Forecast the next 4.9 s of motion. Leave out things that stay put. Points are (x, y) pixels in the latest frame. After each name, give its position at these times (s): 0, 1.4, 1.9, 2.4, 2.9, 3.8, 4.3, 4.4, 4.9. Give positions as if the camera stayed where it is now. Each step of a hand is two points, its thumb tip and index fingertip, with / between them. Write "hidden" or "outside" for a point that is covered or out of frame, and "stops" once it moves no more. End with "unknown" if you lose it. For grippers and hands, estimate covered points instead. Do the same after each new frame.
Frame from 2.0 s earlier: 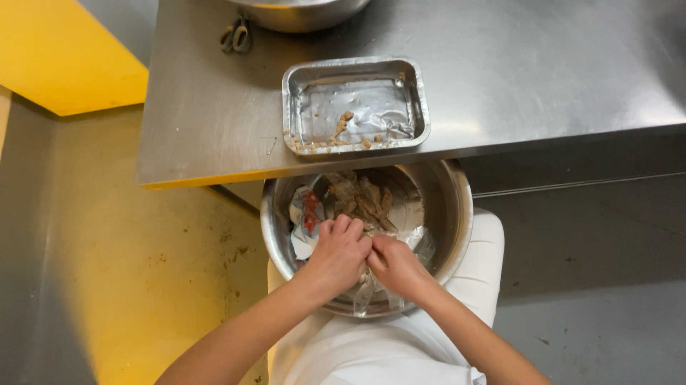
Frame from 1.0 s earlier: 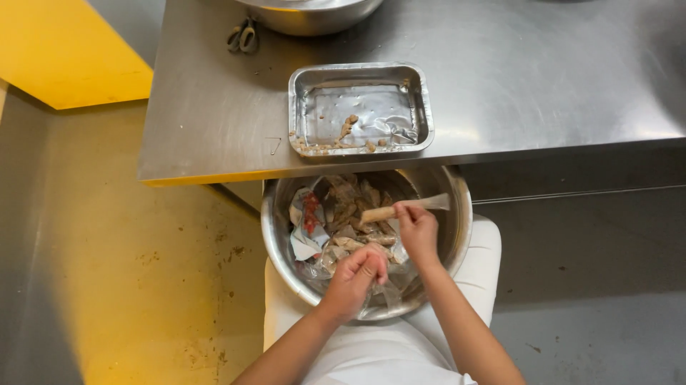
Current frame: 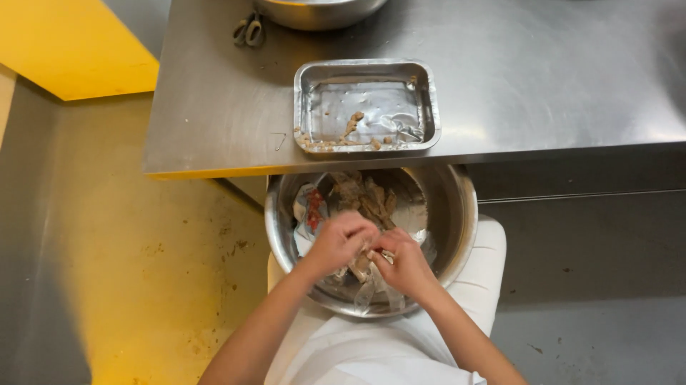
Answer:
white cloth with red print: (309, 216) (309, 216) (309, 216) (309, 216) (312, 208) (330, 220) stops
sausage in clear plastic sleeve: (364, 257) (385, 241) (376, 259) (367, 266) (374, 265) hidden hidden hidden hidden
sausage in clear plastic sleeve: hidden hidden hidden hidden hidden hidden hidden (413, 229) (383, 244)
left hand: (375, 233)/(377, 236) (284, 139)/(283, 128) (374, 261)/(373, 258) (366, 264)/(367, 262) (318, 254)/(318, 236) (370, 277)/(378, 259) (404, 256)/(405, 257) (415, 240)/(418, 243) (387, 232)/(385, 252)
right hand: (368, 255)/(370, 251) (398, 235)/(396, 232) (381, 254)/(379, 245) (369, 268)/(368, 261) (373, 249)/(364, 253) (412, 238)/(406, 229) (426, 227)/(423, 206) (430, 222)/(414, 210) (377, 258)/(368, 266)

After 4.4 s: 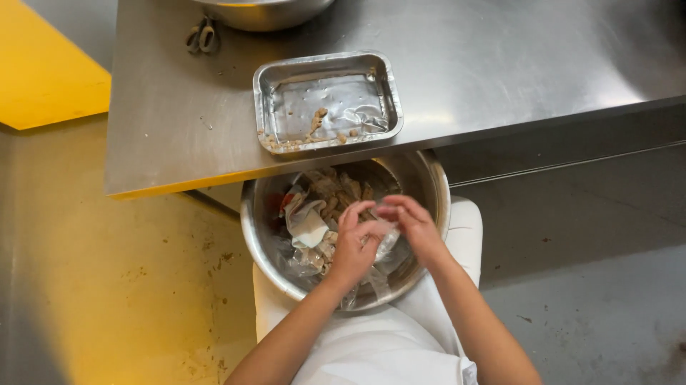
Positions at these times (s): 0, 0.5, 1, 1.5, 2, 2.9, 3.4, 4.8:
sausage in clear plastic sleeve: (384, 217) (353, 235) (355, 250) (359, 233) (370, 232) (363, 255) (374, 255) (393, 143)
left hand: (386, 228)/(390, 230) (355, 222)/(356, 243) (210, 137)/(194, 110) (258, 188)/(264, 187) (366, 231)/(370, 233) (342, 237)/(362, 216) (369, 256)/(362, 252) (244, 187)/(257, 152)
right hand: (401, 208)/(384, 198) (349, 250)/(342, 259) (362, 258)/(356, 266) (375, 219)/(367, 218) (372, 219)/(366, 219) (362, 242)/(355, 252) (378, 251)/(376, 259) (404, 120)/(394, 120)

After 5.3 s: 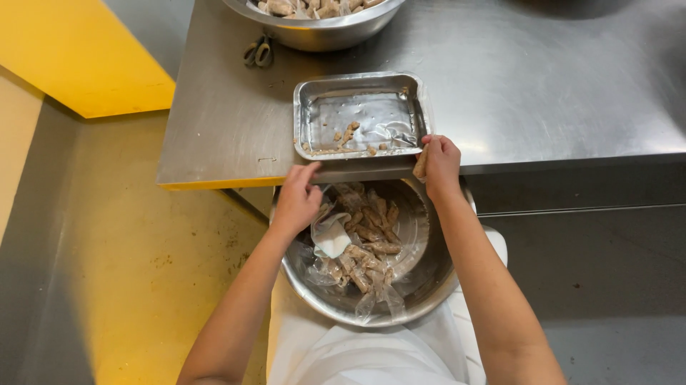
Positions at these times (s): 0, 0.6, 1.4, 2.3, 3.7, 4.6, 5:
white cloth with red print: (330, 232) (330, 232) (330, 232) (330, 232) (344, 209) (335, 212) (335, 212)
sausage in clear plastic sleeve: (421, 163) (421, 169) (366, 255) (371, 279) (371, 223) hidden hidden
sausage in clear plastic sleeve: hidden hidden hidden hidden hidden (378, 233) (377, 266)
left hand: (316, 190)/(321, 166) (287, 180)/(306, 149) (350, 221)/(359, 230) (367, 274)/(369, 270) (364, 223)/(342, 187) (380, 215)/(395, 219) (349, 196)/(355, 207)
right hand: (433, 143)/(423, 143) (431, 144)/(418, 149) (370, 231)/(367, 237) (373, 275)/(376, 266) (378, 215)/(370, 204) (390, 227)/(380, 210) (375, 251)/(368, 255)

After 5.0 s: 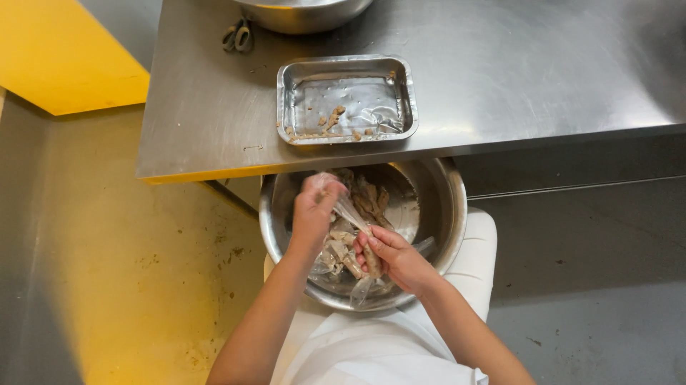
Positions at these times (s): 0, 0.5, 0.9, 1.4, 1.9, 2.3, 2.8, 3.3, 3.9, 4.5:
white cloth with red print: (324, 199) (324, 199) (324, 199) (324, 199) (324, 199) (324, 199) (324, 199) (324, 199) (368, 224) (320, 209)
sausage in clear plastic sleeve: (370, 252) (380, 244) (479, 234) (383, 226) (368, 250) (377, 246) (373, 269) (369, 261) (362, 250) hidden
left hand: (338, 182)/(345, 193) (377, 248)/(375, 242) (340, 152)/(338, 145) (382, 229)/(393, 223) (368, 229)/(370, 242) (372, 246)/(374, 244) (372, 262)/(374, 255) (365, 234)/(367, 228) (363, 224)/(362, 219) (354, 250)/(359, 231)
right hand: (367, 237)/(360, 242) (385, 242)/(384, 253) (473, 235)/(465, 246) (396, 225)/(393, 229) (376, 238)/(374, 237) (380, 245)/(373, 247) (375, 261)/(373, 257) (372, 241)/(361, 242) (366, 229)/(363, 235) (410, 240)/(403, 223)

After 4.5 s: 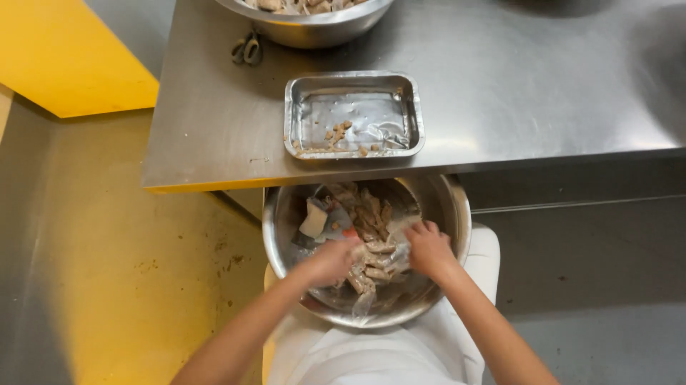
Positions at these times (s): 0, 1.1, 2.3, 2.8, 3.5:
sausage in clear plastic sleeve: hidden (380, 276) (377, 252) (387, 259) hidden
left hand: (357, 264)/(364, 244) (360, 197)/(361, 207) (372, 236)/(365, 238) (286, 142)/(290, 136) (406, 267)/(428, 247)
right hand: (414, 254)/(407, 236) (384, 257)/(375, 263) (385, 224)/(377, 227) (389, 230)/(382, 247) (394, 265)/(391, 270)

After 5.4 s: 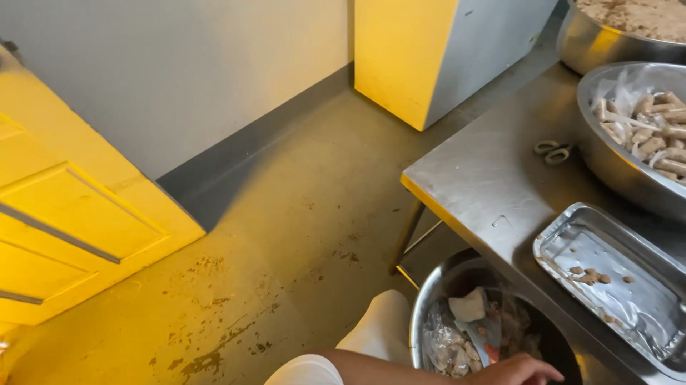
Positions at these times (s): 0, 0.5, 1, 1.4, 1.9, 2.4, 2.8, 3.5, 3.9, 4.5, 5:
white cloth with red print: (476, 319) (476, 319) (476, 319) (476, 319) (476, 319) (476, 319) (511, 358) (586, 349) stops
sausage in clear plastic sleeve: hidden hidden outside outside outside outside (499, 374) hidden hidden hidden hidden
sausage in clear plastic sleeve: hidden hidden hidden hidden hidden hidden hidden (517, 347) (524, 364) outside (532, 380)
left hand: outside/(561, 374) outside (539, 384)/outside outside outside (516, 360)/(519, 359) (511, 365)/(512, 359) (511, 363)/(516, 369) (536, 366)/(529, 347) (537, 298)/(546, 298) (529, 382)/(531, 372)

